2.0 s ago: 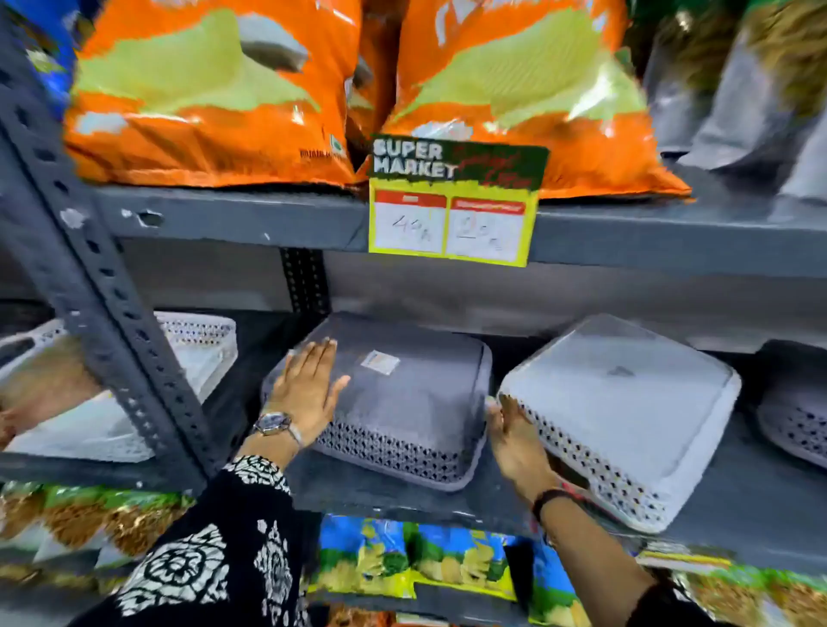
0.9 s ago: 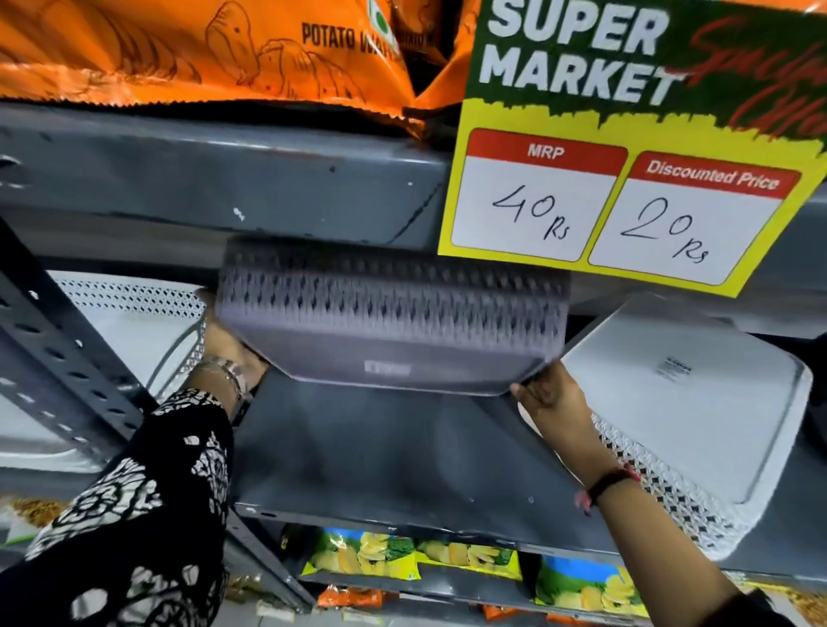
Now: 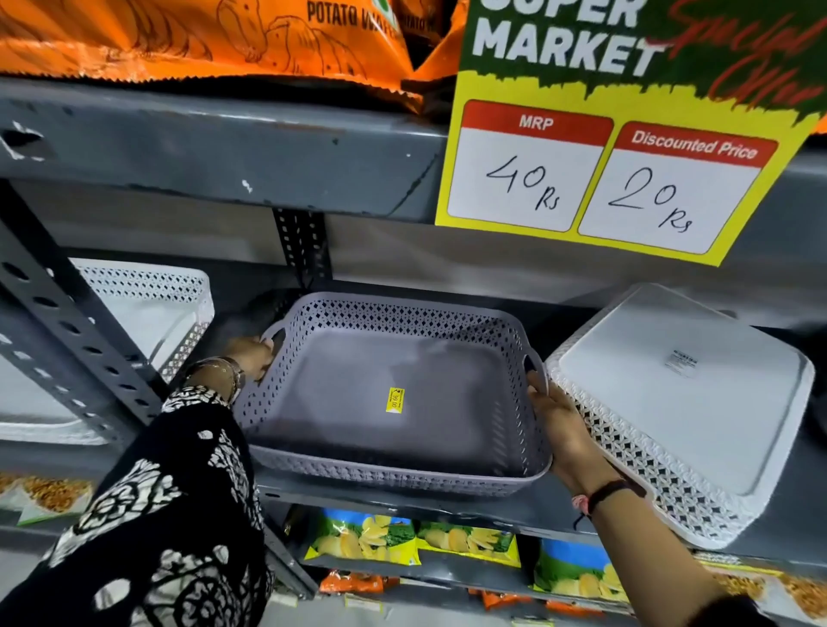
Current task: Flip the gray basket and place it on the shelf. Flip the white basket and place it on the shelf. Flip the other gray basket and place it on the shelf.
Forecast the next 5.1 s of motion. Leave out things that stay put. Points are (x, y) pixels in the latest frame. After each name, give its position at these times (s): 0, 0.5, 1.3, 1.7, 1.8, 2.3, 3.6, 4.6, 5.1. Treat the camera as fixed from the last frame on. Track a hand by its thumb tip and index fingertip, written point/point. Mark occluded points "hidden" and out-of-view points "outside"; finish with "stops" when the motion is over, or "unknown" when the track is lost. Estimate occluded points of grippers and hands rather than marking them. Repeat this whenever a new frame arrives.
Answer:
gray plastic basket: (394, 394) (395, 393) (370, 388) stops
white plastic basket: (681, 407) (681, 407) (681, 407) (690, 408) (683, 407) (683, 407) (685, 427) (673, 427) (685, 426)
left hand: (268, 344)/(272, 356) (269, 343)/(270, 333) (440, 298)/(421, 285) (596, 371)/(550, 363) (607, 387)/(551, 397) (571, 359)/(562, 377) (552, 382)/(534, 361) (599, 362)/(565, 329) outside
right hand: (524, 391)/(510, 376) (524, 396)/(514, 376) (737, 327)/(687, 331) (769, 325)/(750, 330) (757, 320)/(744, 325) (787, 371)/(765, 321) outside outside outside

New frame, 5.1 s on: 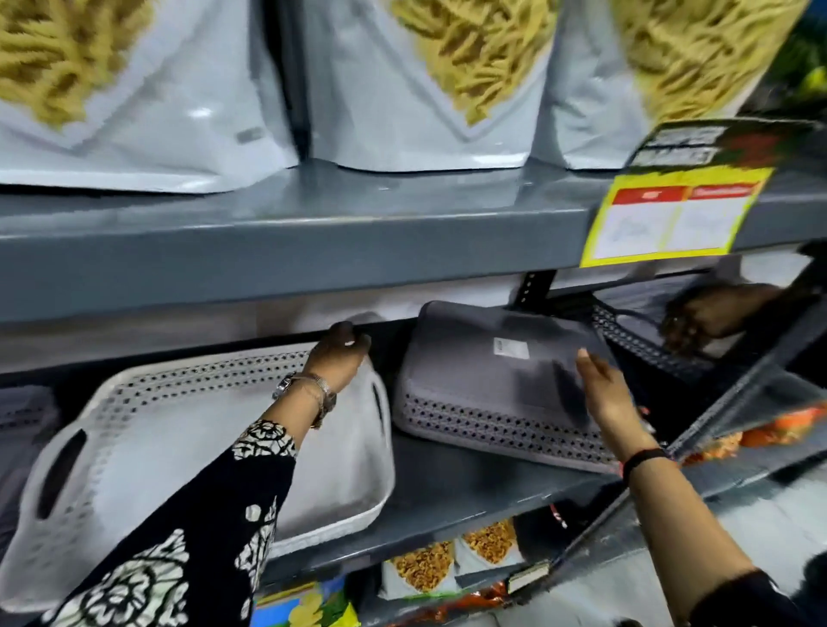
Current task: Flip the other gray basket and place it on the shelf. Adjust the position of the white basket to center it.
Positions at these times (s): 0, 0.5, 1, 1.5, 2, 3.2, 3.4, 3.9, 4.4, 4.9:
white plastic basket: (207, 472) (207, 472) (207, 472) (207, 472) (207, 472) (207, 472) (207, 472) (244, 455) stops
gray plastic basket: (507, 381) (485, 393) (495, 344) (513, 387) (497, 401) (525, 395) stops
left hand: (368, 337)/(359, 337) (422, 335)/(413, 342) (408, 291)/(446, 306) (404, 357)/(412, 372) (405, 396)/(388, 373) (234, 407)/(211, 371) (95, 450)/(45, 420) (48, 473)/(28, 440) (33, 500)/(32, 436) (31, 496)/(41, 433)
right hand: (584, 349)/(571, 355) (619, 344)/(608, 339) (647, 308)/(618, 304) (640, 334)/(635, 339) (641, 385)/(631, 376) (436, 382)/(442, 354) (381, 406)/(412, 374) (380, 411)/(394, 375) (379, 414)/(378, 375) (379, 408)/(378, 374)

